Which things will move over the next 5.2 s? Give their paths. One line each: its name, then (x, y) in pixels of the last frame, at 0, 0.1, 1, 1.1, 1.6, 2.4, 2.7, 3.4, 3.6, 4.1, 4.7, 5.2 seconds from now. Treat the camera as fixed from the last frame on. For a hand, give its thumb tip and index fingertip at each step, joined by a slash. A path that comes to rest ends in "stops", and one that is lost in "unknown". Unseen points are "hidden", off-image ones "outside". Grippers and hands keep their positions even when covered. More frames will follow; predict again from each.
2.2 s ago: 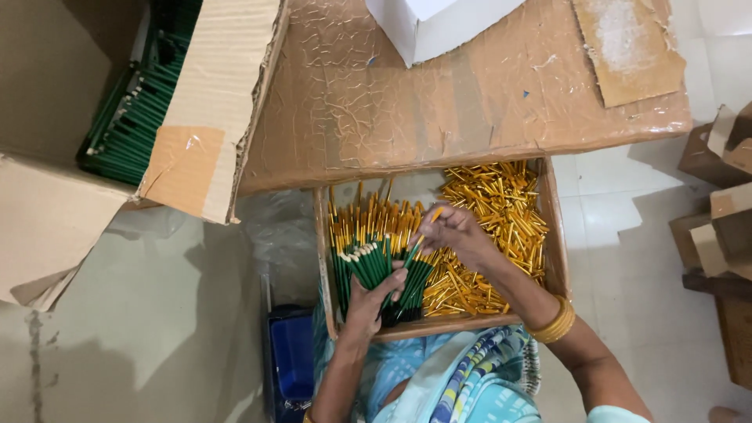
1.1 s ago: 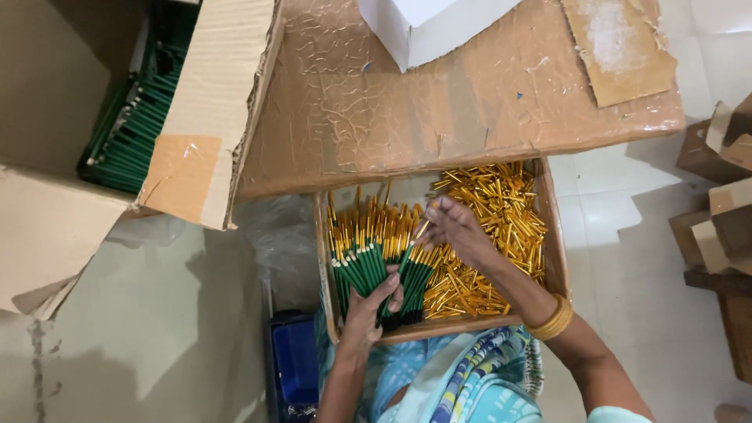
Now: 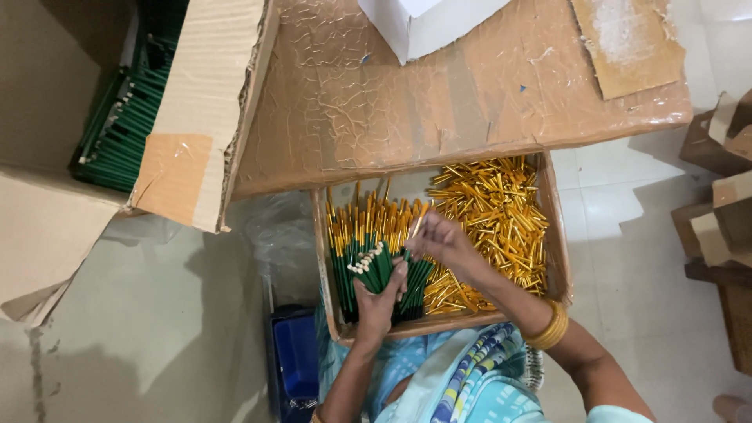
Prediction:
bundle of green brush handles: (375, 273) (369, 272) (363, 274) (363, 271) (373, 262) (356, 286) (360, 266) (373, 281) (360, 283) (370, 261) (379, 280) (359, 266)
left hand: (404, 267)/(404, 261) (397, 267)/(397, 261) (386, 274)/(386, 270) (388, 271)/(386, 262) (399, 269)/(402, 260) (374, 286)/(358, 274) (387, 271)/(389, 259) (380, 282)/(376, 266) (377, 285)/(372, 274) (397, 270)/(399, 255) (387, 285)/(375, 269) (383, 272)/(385, 259)
right hand: (410, 242)/(413, 238) (406, 251)/(407, 249) (432, 188)/(429, 187) (430, 182)/(430, 177) (432, 212)/(430, 218) (424, 186)/(421, 164) (426, 204)/(421, 206) (447, 198)/(430, 187) (439, 178)/(435, 169) (431, 208)/(425, 213) (430, 201)/(414, 200) (415, 208)/(413, 207)

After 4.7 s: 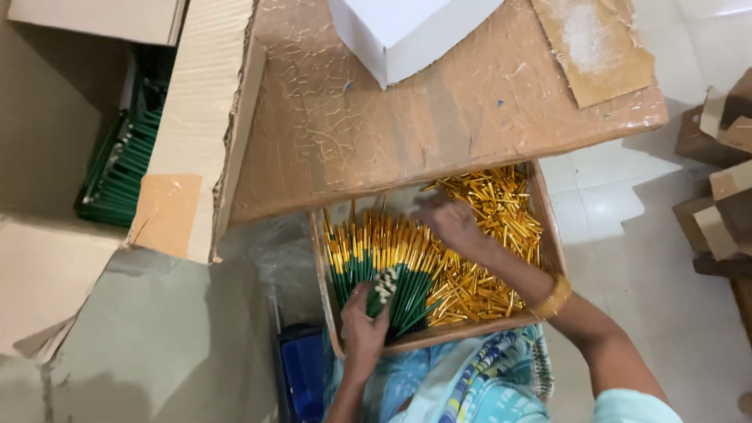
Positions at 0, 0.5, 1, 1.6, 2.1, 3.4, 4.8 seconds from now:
bundle of green brush handles: (381, 294) (360, 281) (378, 285) (351, 293) (371, 274) (404, 287) (403, 286)
gold brush tip: hidden (423, 208) (418, 231) hidden hidden hidden hidden
gold brush tip: hidden hidden hidden hidden (425, 227) (439, 230) (440, 232)
left hand: (388, 299)/(375, 283) (384, 285)/(386, 272) (397, 282)/(396, 273) (369, 296)/(368, 290) (394, 278)/(399, 268) (432, 278)/(432, 280) (435, 275)/(431, 267)
right hand: (428, 213)/(413, 212) (413, 220)/(411, 220) (413, 241)/(412, 244) (424, 202)/(422, 199) (425, 227)/(420, 230) (446, 246)/(429, 254) (447, 246)/(436, 259)

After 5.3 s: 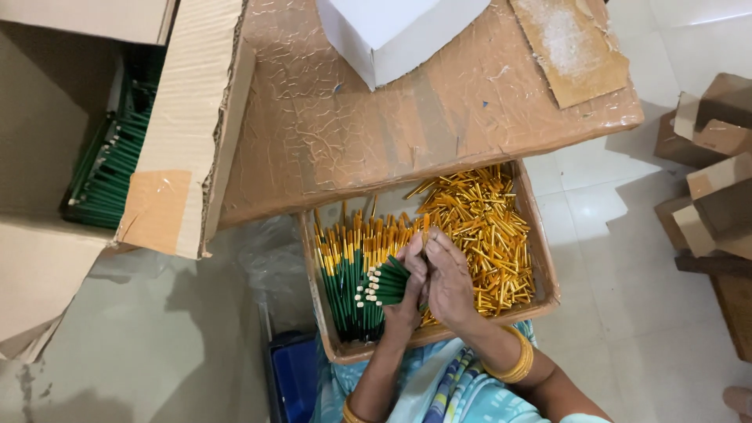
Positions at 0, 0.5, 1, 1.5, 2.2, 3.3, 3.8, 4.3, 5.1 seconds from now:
bundle of green brush handles: (389, 283) (397, 294) (390, 288) (385, 285) (396, 287) (390, 287) (402, 300) (396, 291) (405, 302)
gold brush tip: (425, 229) (419, 225) (418, 228) (411, 223) (432, 230) (421, 233) (420, 229) (419, 230) (426, 237)
left hand: (422, 274)/(414, 251) (417, 271)/(409, 268) (416, 271)/(414, 270) (410, 271)/(406, 265) (425, 280)/(421, 258) (415, 279)/(414, 272) (416, 275)/(411, 268) (416, 271)/(411, 268) (427, 275)/(421, 273)
right hand: (431, 245)/(417, 250) (419, 245)/(415, 252) (424, 244)/(413, 232) (430, 255)/(431, 252) (439, 246)/(420, 254) (436, 234)/(412, 237) (425, 247)/(428, 238) (429, 246)/(431, 244) (427, 252)/(418, 259)

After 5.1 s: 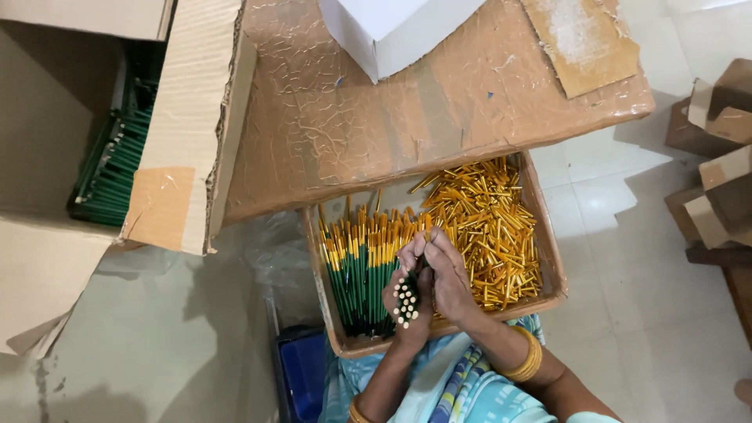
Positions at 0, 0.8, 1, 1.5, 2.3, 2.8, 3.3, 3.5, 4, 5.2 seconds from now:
bundle of green brush handles: (408, 297) (412, 306) (412, 306) (412, 308) (413, 297) (409, 289) (355, 285) (353, 293) (362, 268) (346, 292)
left hand: (429, 270)/(423, 268) (425, 273)/(421, 275) (425, 274)/(423, 276) (427, 272)/(424, 272) (418, 275)/(414, 256) (422, 281)/(413, 253) (361, 288)/(354, 273) (370, 289)/(370, 283) (389, 273)/(387, 254) (361, 293)/(360, 280)
right hand: (428, 246)/(420, 254) (434, 250)/(424, 260) (435, 251)/(427, 262) (436, 254)/(429, 263) (431, 241)/(433, 236) (427, 246)/(430, 241) (441, 196)/(423, 185) (411, 204)/(412, 197) (431, 192)/(429, 188) (423, 191)/(412, 180)

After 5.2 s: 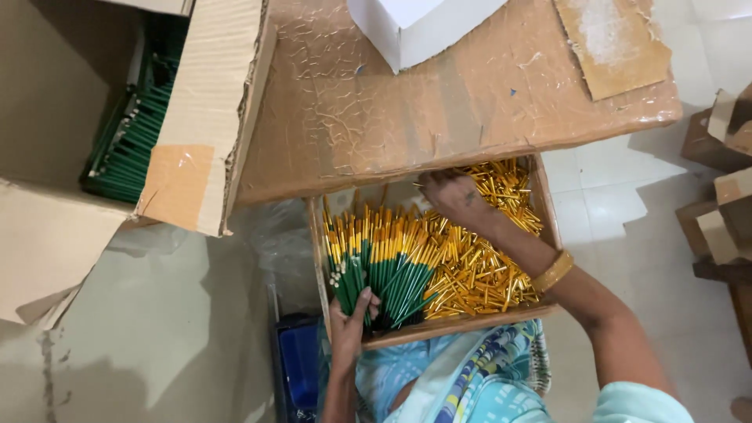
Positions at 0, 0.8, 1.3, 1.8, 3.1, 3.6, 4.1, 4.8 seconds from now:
bundle of green brush handles: (351, 288) (391, 280) (358, 282) (375, 267) (377, 257) (387, 262) (374, 279) (377, 274)
left hand: (367, 290)/(366, 277) (411, 279)/(410, 284) (380, 282)/(374, 269) (402, 275)/(407, 263) (400, 268)/(399, 259) (414, 270)/(417, 259) (384, 285)/(383, 268) (406, 273)/(406, 258)
right hand: (434, 190)/(424, 178) (422, 230)/(424, 235) (437, 190)/(427, 181) (428, 226)/(426, 229) (459, 178)/(459, 176) (443, 219)/(441, 225) (430, 208)/(426, 203) (431, 212)/(429, 215)

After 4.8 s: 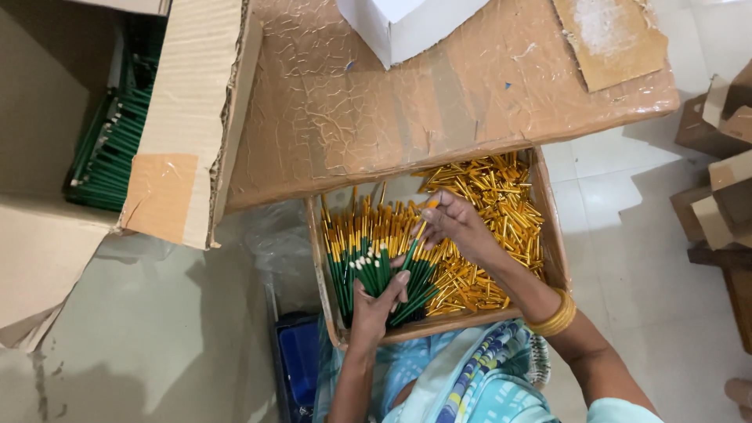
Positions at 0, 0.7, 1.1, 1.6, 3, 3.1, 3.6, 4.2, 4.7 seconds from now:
bundle of green brush handles: (375, 276) (357, 289) (369, 265) (406, 286) (401, 286) (388, 285) (360, 271) (376, 267) (358, 281)
left hand: (404, 275)/(403, 260) (372, 290)/(373, 280) (393, 270)/(396, 256) (401, 297)/(403, 265) (401, 293)/(398, 271) (388, 299)/(388, 278) (379, 278)/(375, 274) (404, 271)/(404, 258) (373, 288)/(375, 278)
right hand: (428, 212)/(425, 216) (429, 185)/(422, 183) (427, 207)/(424, 210) (427, 228)/(430, 232) (422, 237)/(421, 242) (434, 218)/(433, 221) (428, 182)/(423, 164) (423, 222)/(422, 227) (408, 190)/(402, 181)

